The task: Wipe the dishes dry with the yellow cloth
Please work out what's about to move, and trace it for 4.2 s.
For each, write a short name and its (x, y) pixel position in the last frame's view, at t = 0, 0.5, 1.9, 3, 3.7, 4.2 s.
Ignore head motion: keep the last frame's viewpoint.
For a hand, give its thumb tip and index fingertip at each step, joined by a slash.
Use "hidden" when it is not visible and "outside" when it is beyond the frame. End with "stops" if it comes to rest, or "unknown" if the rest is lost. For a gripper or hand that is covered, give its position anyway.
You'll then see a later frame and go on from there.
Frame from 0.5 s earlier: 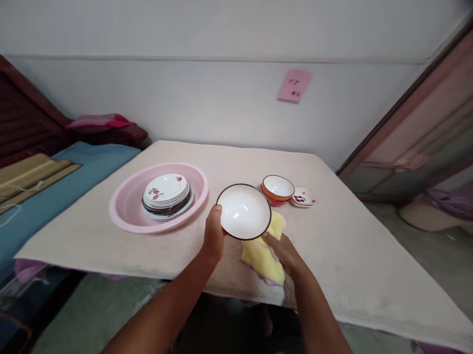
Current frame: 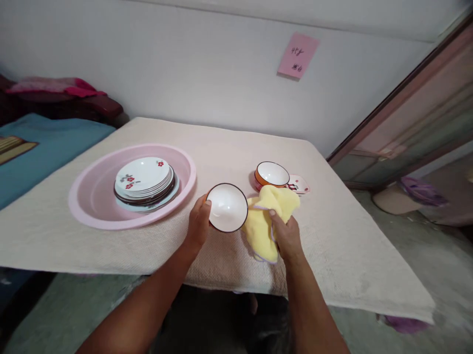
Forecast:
yellow cloth with purple edging: (268, 216) (242, 211) (249, 232) (258, 242) (266, 246) (276, 244)
orange bowl with white interior: (226, 207) (217, 214) (213, 216) stops
left hand: (209, 200)/(216, 197) (212, 208)/(214, 198) (201, 207)/(200, 221) (229, 223)/(236, 228) (258, 219)/(266, 219) (260, 217)/(267, 222)
right hand: (270, 210)/(267, 206) (237, 225)/(240, 218) (268, 218)/(258, 210) (279, 229)/(268, 224) (277, 241)/(283, 226) (305, 253)/(300, 246)

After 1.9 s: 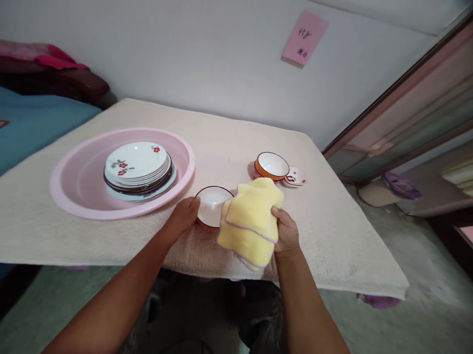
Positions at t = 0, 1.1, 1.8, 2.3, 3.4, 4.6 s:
yellow cloth with purple edging: (251, 222) (262, 232) (268, 236) (278, 234) (273, 226) (308, 254)
left hand: (201, 197)/(200, 211) (232, 213)/(239, 219) (260, 210)/(267, 210) (262, 207)/(268, 213) (275, 230)/(271, 229) (262, 216)/(272, 228)
right hand: (272, 208)/(260, 200) (283, 219)/(271, 215) (280, 231)/(286, 217) (307, 242)/(303, 236) (269, 250)/(270, 239) (362, 249)/(363, 241)

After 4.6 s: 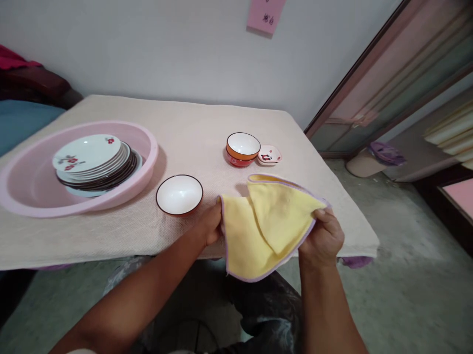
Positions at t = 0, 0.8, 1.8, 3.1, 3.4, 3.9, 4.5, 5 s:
yellow cloth with purple edging: (268, 224) (270, 229) (252, 223) (247, 225) (256, 214) (273, 213) (271, 214) (259, 206)
left hand: (227, 195)/(238, 206) (239, 210)/(242, 207) unknown
right hand: (313, 212)/(313, 204) (310, 210)/(306, 201) (291, 222)/(287, 209) (257, 211)/(253, 205) (234, 238)/(240, 207) (288, 213)/(282, 204) (289, 212)/(293, 208) (264, 215)/(260, 199)

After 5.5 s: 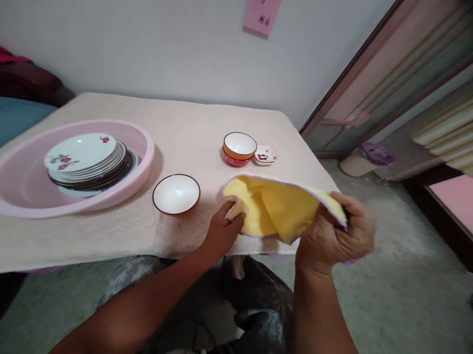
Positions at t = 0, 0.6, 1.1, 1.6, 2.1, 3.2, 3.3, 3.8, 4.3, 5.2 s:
yellow cloth with purple edging: (277, 206) (258, 209) (256, 204) (257, 206) (207, 251) hidden hidden hidden hidden hidden
left hand: (245, 214)/(241, 203) (244, 223)/(243, 209) (238, 221)/(237, 207) (230, 215)/(221, 189) (193, 210)/(194, 184) unknown

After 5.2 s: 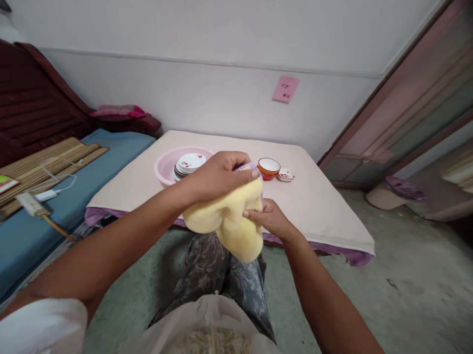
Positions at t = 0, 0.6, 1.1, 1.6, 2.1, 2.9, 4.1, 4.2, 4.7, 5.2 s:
yellow cloth with purple edging: (233, 213) (259, 246) (242, 241) (239, 235) (240, 226) (237, 231) (234, 247) (236, 248) (248, 199) (250, 190)
left hand: (267, 176)/(257, 182) (224, 224)/(235, 226) (217, 214)/(221, 205) (214, 210)/(215, 204) (212, 195)/(216, 194) (219, 224)/(220, 210) (227, 232)/(231, 216) (228, 229)/(233, 215) (224, 186)/(222, 186) (225, 189)/(224, 188)
right hand: (243, 212)/(241, 211) (264, 224)/(262, 216) (262, 226)/(261, 214) (263, 222)/(264, 213) (263, 217)/(265, 219) (258, 212)/(258, 206) (261, 242)/(238, 230) (256, 242)/(236, 231) (258, 197)/(250, 193) (256, 184)/(250, 184)

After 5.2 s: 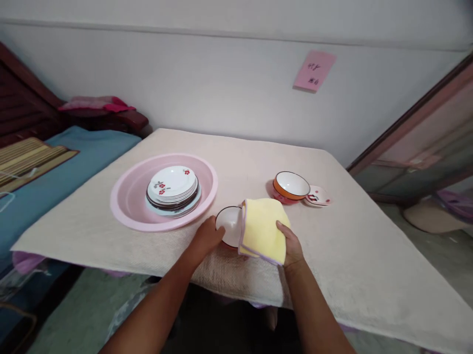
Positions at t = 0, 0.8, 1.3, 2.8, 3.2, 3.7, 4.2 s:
yellow cloth with purple edging: (263, 230) (278, 230) (284, 221) (243, 231) (245, 229) (244, 228) (236, 230)
orange bowl with white interior: (231, 226) (239, 228) (238, 218) (239, 220) (239, 218) (237, 218) (234, 217)
left hand: (223, 228)/(222, 224) (234, 239)/(237, 222) (228, 228)/(224, 208) (230, 223)/(230, 211) stops
right hand: (274, 222)/(263, 220) (294, 225)/(283, 218) (280, 228)/(282, 222) (238, 252)/(239, 233) (238, 247)/(236, 244) (230, 254)/(235, 240) (233, 248)/(229, 243)

